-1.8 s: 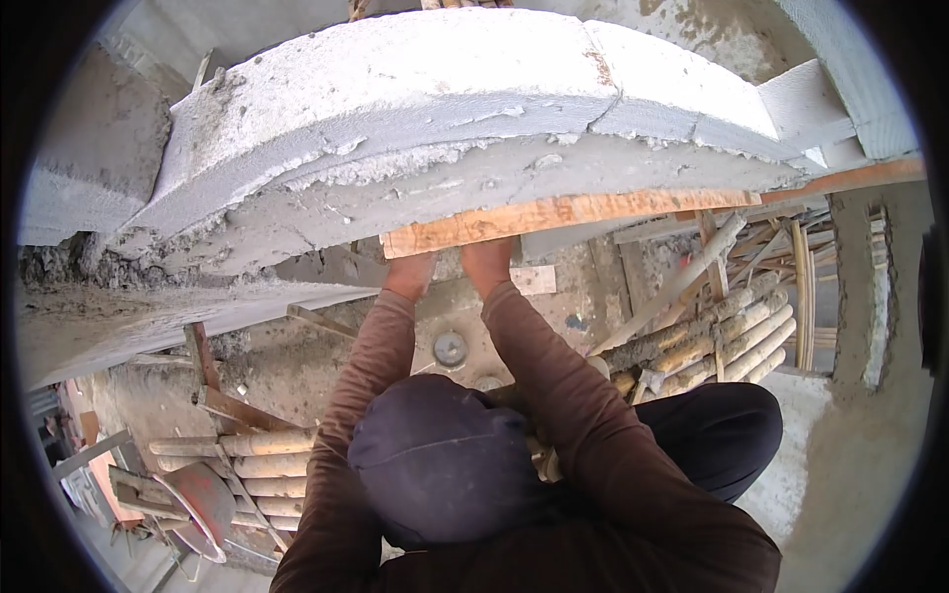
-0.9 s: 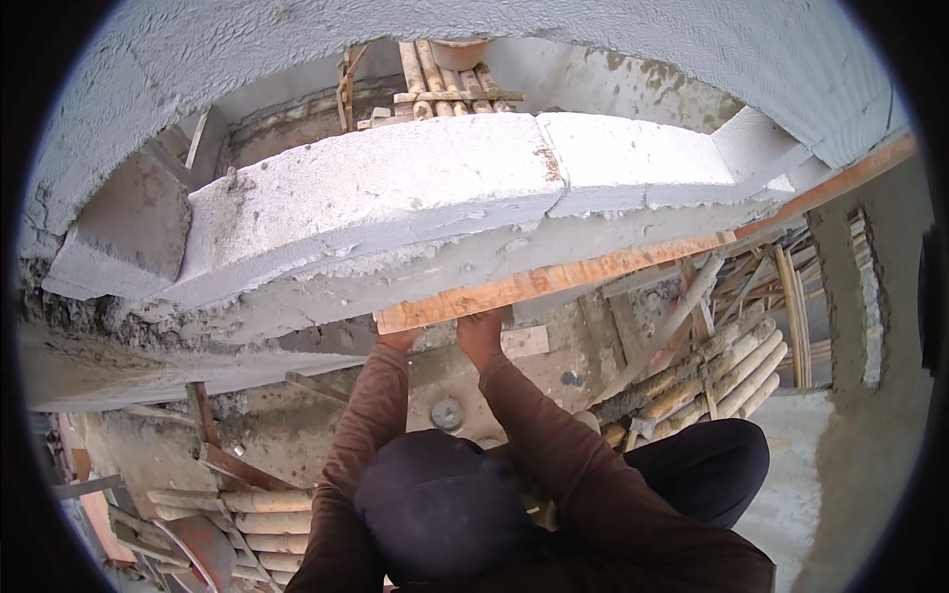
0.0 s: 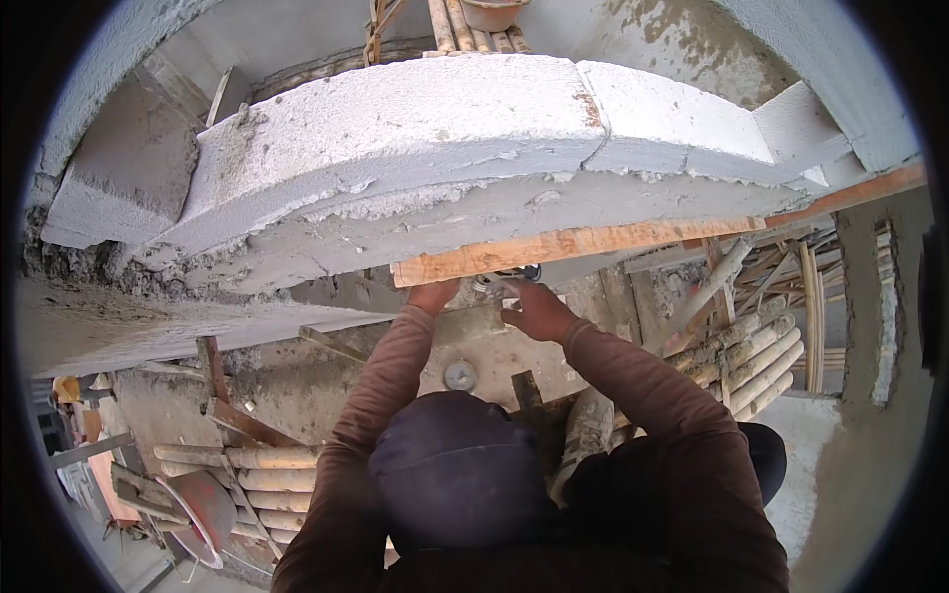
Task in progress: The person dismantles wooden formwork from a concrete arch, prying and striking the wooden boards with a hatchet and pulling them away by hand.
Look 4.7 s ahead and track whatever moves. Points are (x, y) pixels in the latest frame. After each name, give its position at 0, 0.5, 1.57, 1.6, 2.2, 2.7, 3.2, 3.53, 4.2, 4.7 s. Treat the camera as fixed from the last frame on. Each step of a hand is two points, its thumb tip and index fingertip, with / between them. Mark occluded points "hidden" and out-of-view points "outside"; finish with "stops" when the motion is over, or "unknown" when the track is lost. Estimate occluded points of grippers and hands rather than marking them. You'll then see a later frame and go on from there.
long wooden board: (564, 245) (583, 241) (569, 243) (564, 244) (546, 221) (554, 226) stops
hatchet with black-wrapped wooden handle: hidden hidden (714, 368) (712, 367) (501, 347) (513, 348) (488, 356) (495, 365) (501, 358) (499, 366)
left hand: (460, 269)/(464, 249) (437, 275)/(443, 252) (446, 270)/(455, 249) (446, 270)/(455, 249) (467, 244)/(469, 226) (482, 248)/(481, 229) (468, 247)/(467, 231) (469, 244)/(468, 231) (464, 240)/(464, 231) (464, 238)/(465, 230)
right hand: (505, 306)/(510, 285) (652, 415)/(662, 418) (706, 374)/(710, 380) (703, 367)/(706, 372) (512, 313)/(496, 320) (518, 317)/(504, 330) (501, 318)/(489, 327) (505, 325)/(494, 335) (512, 314)/(501, 328) (510, 327)/(495, 339)

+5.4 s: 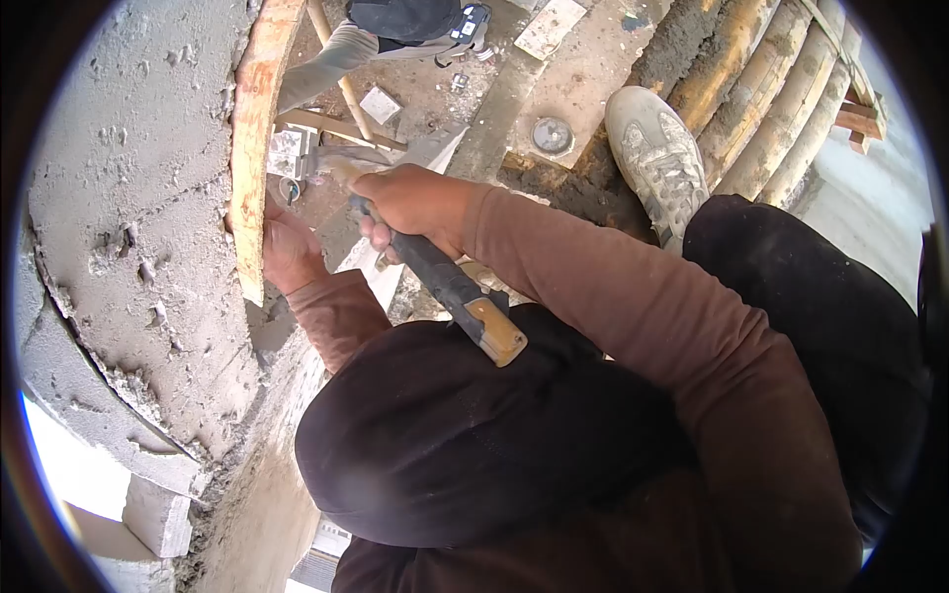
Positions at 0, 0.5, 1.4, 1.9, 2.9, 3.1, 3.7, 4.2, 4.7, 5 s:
long wooden board: (265, 56) (266, 51) (269, 62) (275, 65) (361, 15) hidden hidden hidden hidden hidden
hatchet with black-wrapped wooden handle: (393, 233) (400, 235) (425, 221) (399, 238) outside outside (524, 19) outside (715, 12) outside
left hand: (235, 202)/(238, 187) (249, 202)/(243, 192) (239, 210)/(241, 191) (258, 199)/(248, 192) (319, 180)/(300, 171) (372, 233)/(377, 225) (346, 298)/(361, 283) (293, 506)/(277, 456) unknown
right hand: (350, 180)/(355, 216) (367, 179)/(372, 211) (384, 177)/(391, 208) (348, 207)/(353, 230) (594, 25)/(642, 3) (604, 13)/outside (542, 45)/(573, 20) (580, 8)/outside outside/(689, 15) outside

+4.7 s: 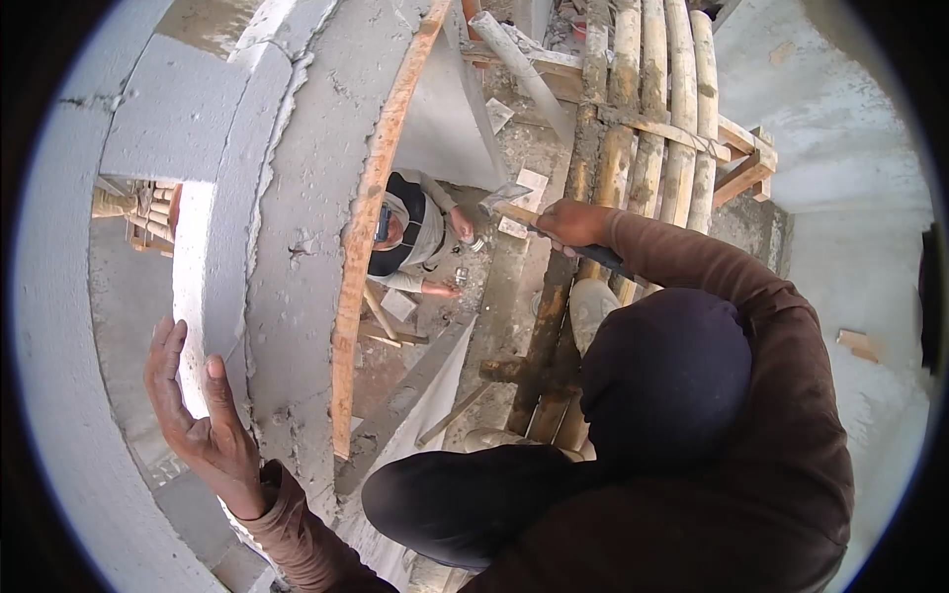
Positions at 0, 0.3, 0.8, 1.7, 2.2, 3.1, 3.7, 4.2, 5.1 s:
hatchet with black-wrapped wooden handle: (564, 234) (516, 223) (477, 229) (449, 247) (450, 247) (443, 240) (457, 249) (436, 239) (461, 171)
left hand: (213, 358)/(185, 328) (182, 221)/(185, 234) (176, 223)/(173, 228) (166, 238)/(157, 240) (171, 231)/(161, 240) (161, 239)/(148, 246) (161, 241)/(155, 245) (169, 232)/(164, 237) (193, 210)/(191, 214)
right hand: (534, 230)/(552, 244) (509, 194)/(497, 202) (471, 205)/(457, 218) (442, 223)/(430, 237) (443, 223)/(435, 236) (439, 220)/(424, 235) (448, 226)/(440, 240) (430, 223)/(419, 240) (461, 149)/(450, 156)

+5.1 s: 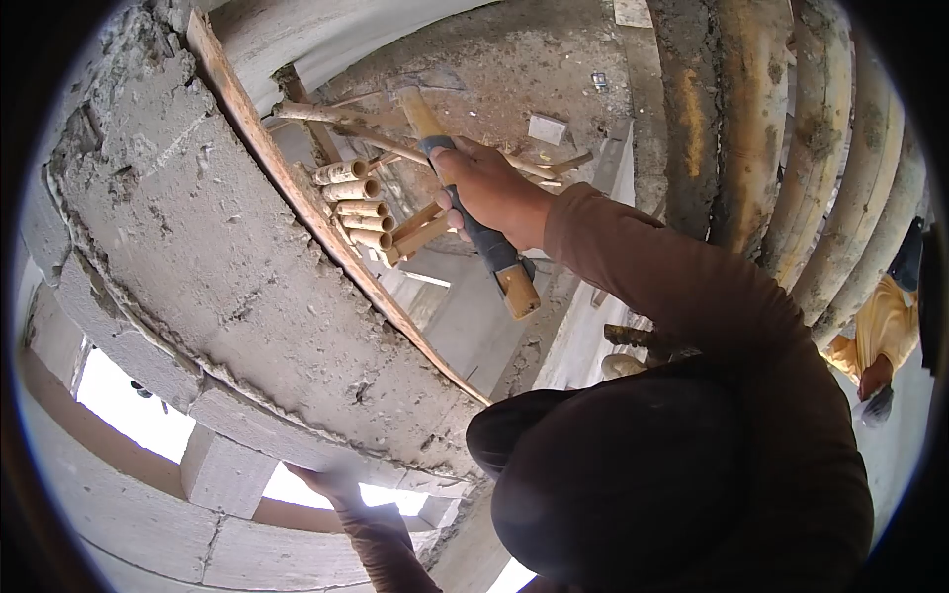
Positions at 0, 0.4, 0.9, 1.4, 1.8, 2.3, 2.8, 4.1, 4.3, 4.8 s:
long wooden board: (304, 208) (304, 208) (304, 208) (304, 208) (304, 208) (304, 208) (304, 208) (460, 280) (460, 283) (450, 320)
hatchet with black-wrapped wooden handle: (460, 193) (390, 185) (424, 173) (492, 206) (587, 292) (555, 327) (553, 333) (609, 327) (606, 330) (556, 333)
left hand: (283, 455)/(280, 423) (284, 455)/(279, 424) (286, 460)/(283, 432) (285, 459)/(286, 435) (281, 464)/(285, 428) (378, 526)/(362, 500) (513, 384)/(530, 363) (480, 401)/(470, 384) (476, 416)/(462, 402) (483, 411)/(472, 392)
right hand: (436, 158)/(431, 171) (352, 150)/(354, 169) (385, 141)/(383, 154) (448, 186)/(455, 189) (557, 290)/(573, 284) (551, 337)/(569, 320) (555, 344)/(559, 318) (609, 342)/(613, 315) (601, 344)/(613, 317) (527, 330)/(544, 330)

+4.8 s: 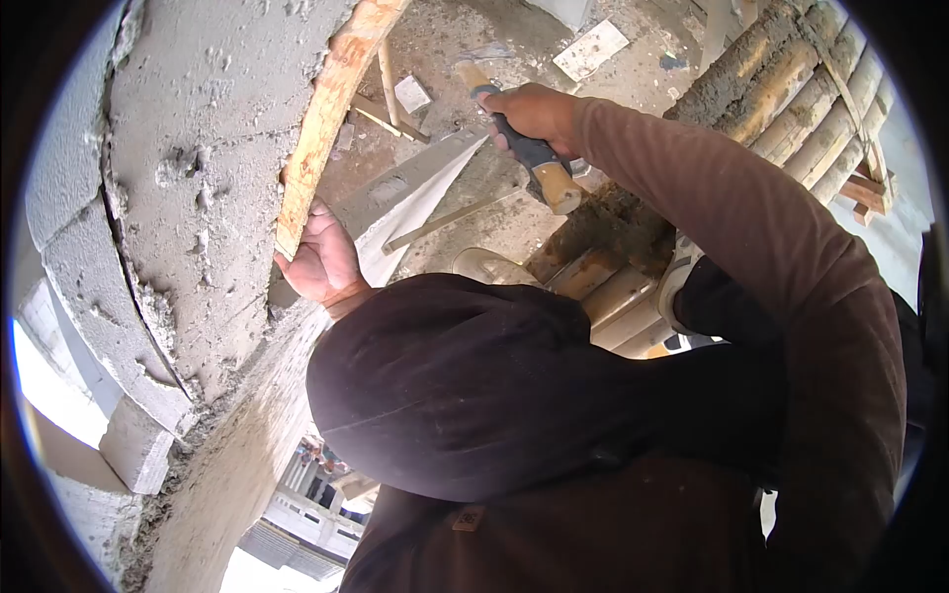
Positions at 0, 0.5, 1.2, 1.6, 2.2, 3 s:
long wooden board: (360, 37) (308, 15) (310, 27) (312, 30) (316, 24) (318, 21)
hatchet with black-wrapped wooden handle: (510, 126) (445, 213) (441, 222) (447, 224) (446, 229) (440, 212)
left hand: (270, 243)/(272, 195) (275, 222)/(273, 196) (278, 222)/(280, 192) (275, 226)/(275, 198) (279, 221)/(280, 191) (281, 221)/(278, 191)
right hand: (476, 98)/(484, 120) (443, 183)/(432, 203) (425, 188)/(419, 220) (437, 195)/(429, 223) (469, 177)/(447, 200) (426, 186)/(411, 228)

